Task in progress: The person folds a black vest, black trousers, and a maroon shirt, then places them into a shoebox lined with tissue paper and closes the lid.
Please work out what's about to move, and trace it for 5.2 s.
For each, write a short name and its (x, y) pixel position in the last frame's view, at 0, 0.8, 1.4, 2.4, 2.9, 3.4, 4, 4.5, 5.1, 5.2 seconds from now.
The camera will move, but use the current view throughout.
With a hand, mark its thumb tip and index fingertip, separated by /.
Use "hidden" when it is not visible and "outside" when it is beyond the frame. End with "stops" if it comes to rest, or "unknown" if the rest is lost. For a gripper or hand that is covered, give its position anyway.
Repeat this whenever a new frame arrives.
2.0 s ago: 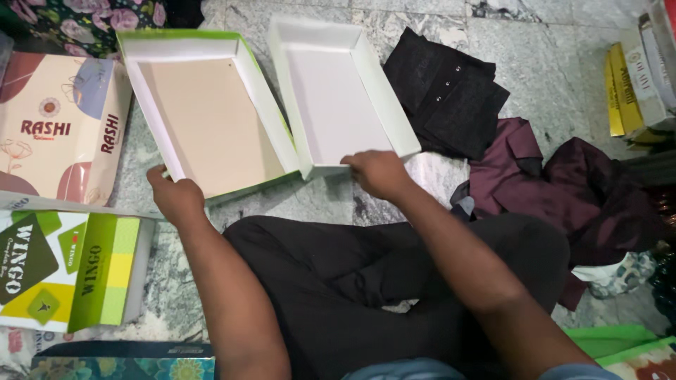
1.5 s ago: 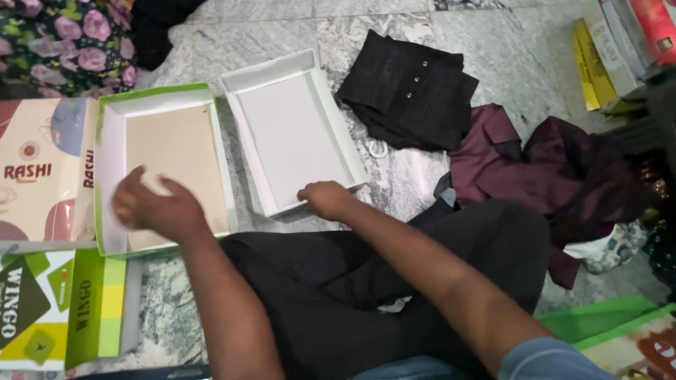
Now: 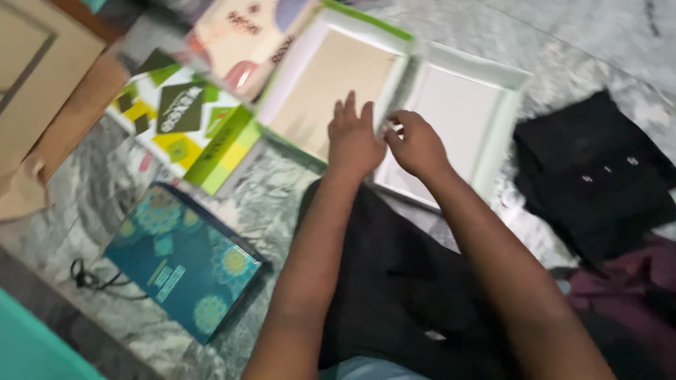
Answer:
printed tissue paper: (143, 164) (143, 164) (360, 39) (477, 168) (496, 164) (508, 173) (523, 186) (553, 156) (489, 154) (495, 162)
green and white Wingo box: (188, 121) (167, 116) (220, 159) stops
left hand: (382, 139)/(369, 102) (250, 81)/(223, 77) (464, 128)/(478, 97) (446, 196)/(452, 162) (411, 146)/(407, 122) (421, 182)/(416, 142) (424, 181)/(418, 136) (413, 88)/(417, 89) (382, 109)/(394, 111) (383, 125)/(399, 126)
right hand: (384, 131)/(390, 120) (268, 138)/(270, 130) (510, 102)/(475, 97) (575, 184)/(580, 181) (598, 186)/(605, 184) (614, 176)/(640, 180) outside outside (611, 230)/(615, 228) (621, 233)/(617, 224)

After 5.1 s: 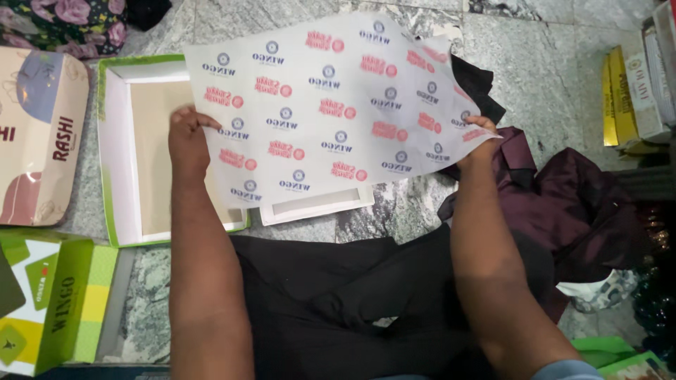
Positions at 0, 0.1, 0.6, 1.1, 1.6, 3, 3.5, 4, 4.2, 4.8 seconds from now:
printed tissue paper: (333, 111) (343, 115) (344, 129) (354, 124) (351, 126) (372, 128) stops
folded black trousers: hidden hidden hidden hidden hidden (484, 52) (481, 66) (525, 63) (574, 75) (414, 65)
black buttoned vest on hanger: (475, 90) (475, 90) (475, 90) (475, 90) (475, 90) (488, 124) (456, 117) (446, 116) (454, 115) (465, 112)
left hand: (198, 126)/(210, 122) (213, 140)/(230, 132) (235, 130)/(244, 127) (269, 129)/(261, 106) (306, 147)/(283, 121) (491, 73)/(461, 87) (457, 100)/(450, 88) (471, 99)/(461, 92) (483, 105)/(473, 103) (317, 117)/(361, 117)
right hand: (466, 120)/(468, 116) (474, 119)/(468, 112) (386, 112)/(390, 95) (319, 168)/(325, 133) (308, 158)/(321, 124) (485, 107)/(491, 92) (498, 97)/(522, 99) (545, 72)/(546, 65) (609, 50)/(621, 42) (507, 87)/(482, 62)

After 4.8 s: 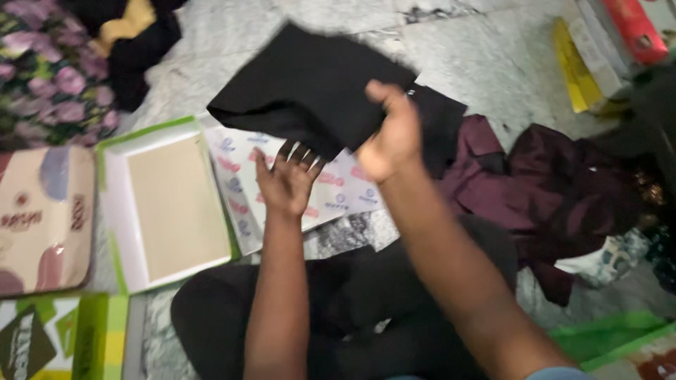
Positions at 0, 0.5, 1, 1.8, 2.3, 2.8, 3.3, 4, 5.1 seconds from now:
folded black trousers: (306, 90) (247, 146) (258, 178) (258, 176) (257, 175) (256, 172) (259, 166) (266, 176) (266, 176)
black buttoned vest on hanger: (435, 121) (435, 121) (435, 121) (435, 121) (435, 121) (435, 121) (435, 121) (389, 128) (376, 143)
left hand: (257, 150)/(294, 141) (203, 149)/(215, 139) (247, 188)/(223, 173) (272, 209)/(257, 168) (271, 208)/(253, 168) (260, 180)/(244, 159) (269, 175)/(251, 156) (414, 133)/(408, 113) (358, 134)/(382, 132)
right hand: (374, 88)/(354, 74) (265, 154)/(267, 139) (269, 212)/(275, 214) (277, 191)/(287, 154) (270, 186)/(282, 145) (265, 184)/(267, 157) (274, 189)/(272, 155) (436, 132)/(464, 132) (344, 179)/(347, 167)

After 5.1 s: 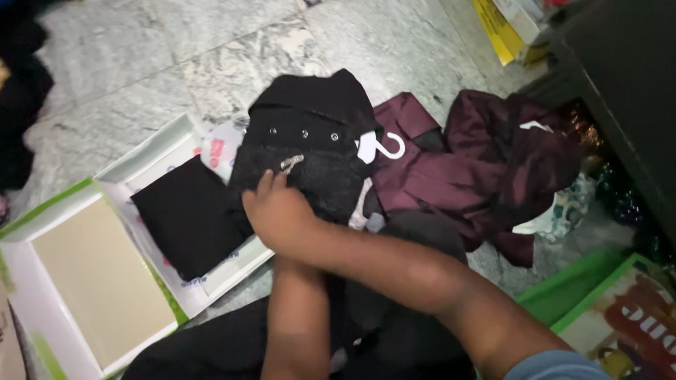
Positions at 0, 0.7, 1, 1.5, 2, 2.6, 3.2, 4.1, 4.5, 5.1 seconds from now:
white box base: (185, 216) (185, 216) (185, 216) (185, 216) (185, 216) (206, 212) (216, 223) (201, 239) stops
black buttoned vest on hanger: (301, 150) (162, 239) (117, 304) (109, 270) (188, 212) (219, 205) (228, 212) (236, 206) (236, 208) (231, 212)
left hand: (274, 149)/(301, 138) (149, 248)/(184, 215) (54, 326)/(88, 275) (1, 337)/(34, 282) (161, 249)/(132, 240) (221, 256)/(220, 244) (185, 284)/(176, 275) (189, 256)/(188, 237) (206, 261)/(207, 260) (187, 246)/(159, 247)
right hand: (260, 212)/(259, 197) (248, 224)/(227, 231) (171, 295)/(166, 267) (166, 255)/(161, 229) (238, 207)/(235, 187) (238, 170)/(216, 148) (273, 252)/(256, 219) (236, 265)/(241, 253) (232, 257)/(236, 244) (239, 264)/(251, 245)

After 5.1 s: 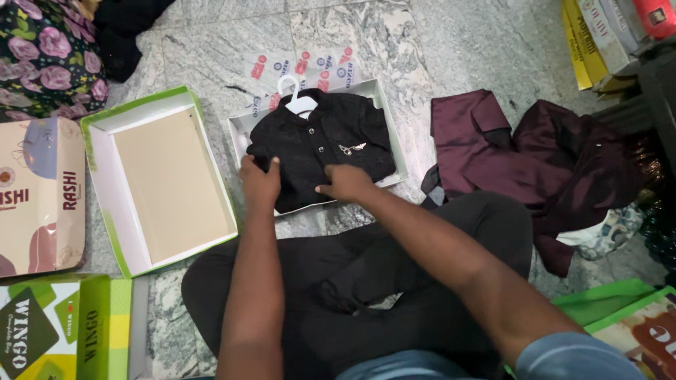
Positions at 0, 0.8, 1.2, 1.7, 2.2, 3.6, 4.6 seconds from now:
black buttoned vest on hanger: (319, 146) (312, 147) (313, 153) (314, 152) (320, 163) stops
left hand: (275, 163)/(251, 157) (313, 161)/(293, 133) (312, 153)/(291, 130) (298, 135)/(278, 112) (306, 121)/(300, 104) (314, 126)/(315, 108) (311, 174)/(292, 154)
right hand: (320, 191)/(331, 179) (334, 168)/(333, 139) (326, 175)/(335, 142) (349, 124)/(359, 102) (349, 121)/(357, 124) (347, 123)/(348, 115) (325, 209)/(321, 179)

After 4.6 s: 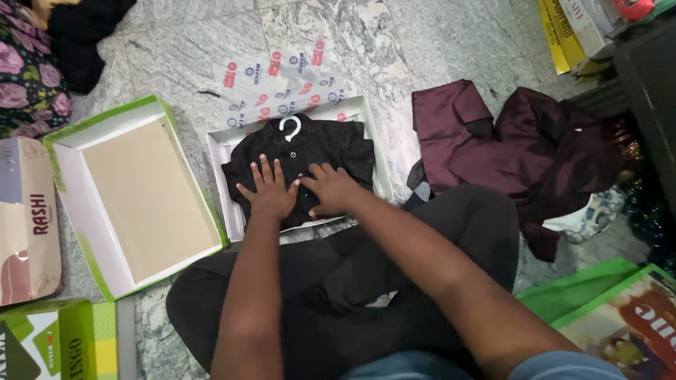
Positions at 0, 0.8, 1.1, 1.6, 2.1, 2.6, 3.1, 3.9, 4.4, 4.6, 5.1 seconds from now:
black buttoned vest on hanger: (299, 169) (304, 171) (303, 169) (304, 171) (306, 172) (306, 176) (306, 173) (307, 176) (311, 194) (316, 207) (317, 196)
left hand: (295, 178)/(274, 158) (243, 153)/(229, 153) (240, 155)/(231, 153) (247, 159)/(227, 143) (255, 155)/(243, 137) (298, 160)/(273, 137) (318, 165)/(282, 133) (300, 156)/(276, 140) (289, 209)/(286, 197) (296, 214)/(291, 191) (295, 190)/(294, 181)
right hand: (310, 212)/(305, 183) (344, 140)/(354, 128) (341, 143)/(350, 131) (348, 145)/(361, 117) (349, 146)/(352, 115) (310, 162)/(318, 137) (303, 129)/(310, 126) (315, 142)/(317, 139) (339, 204)/(332, 179) (338, 213)/(337, 192) (335, 185)/(327, 171)

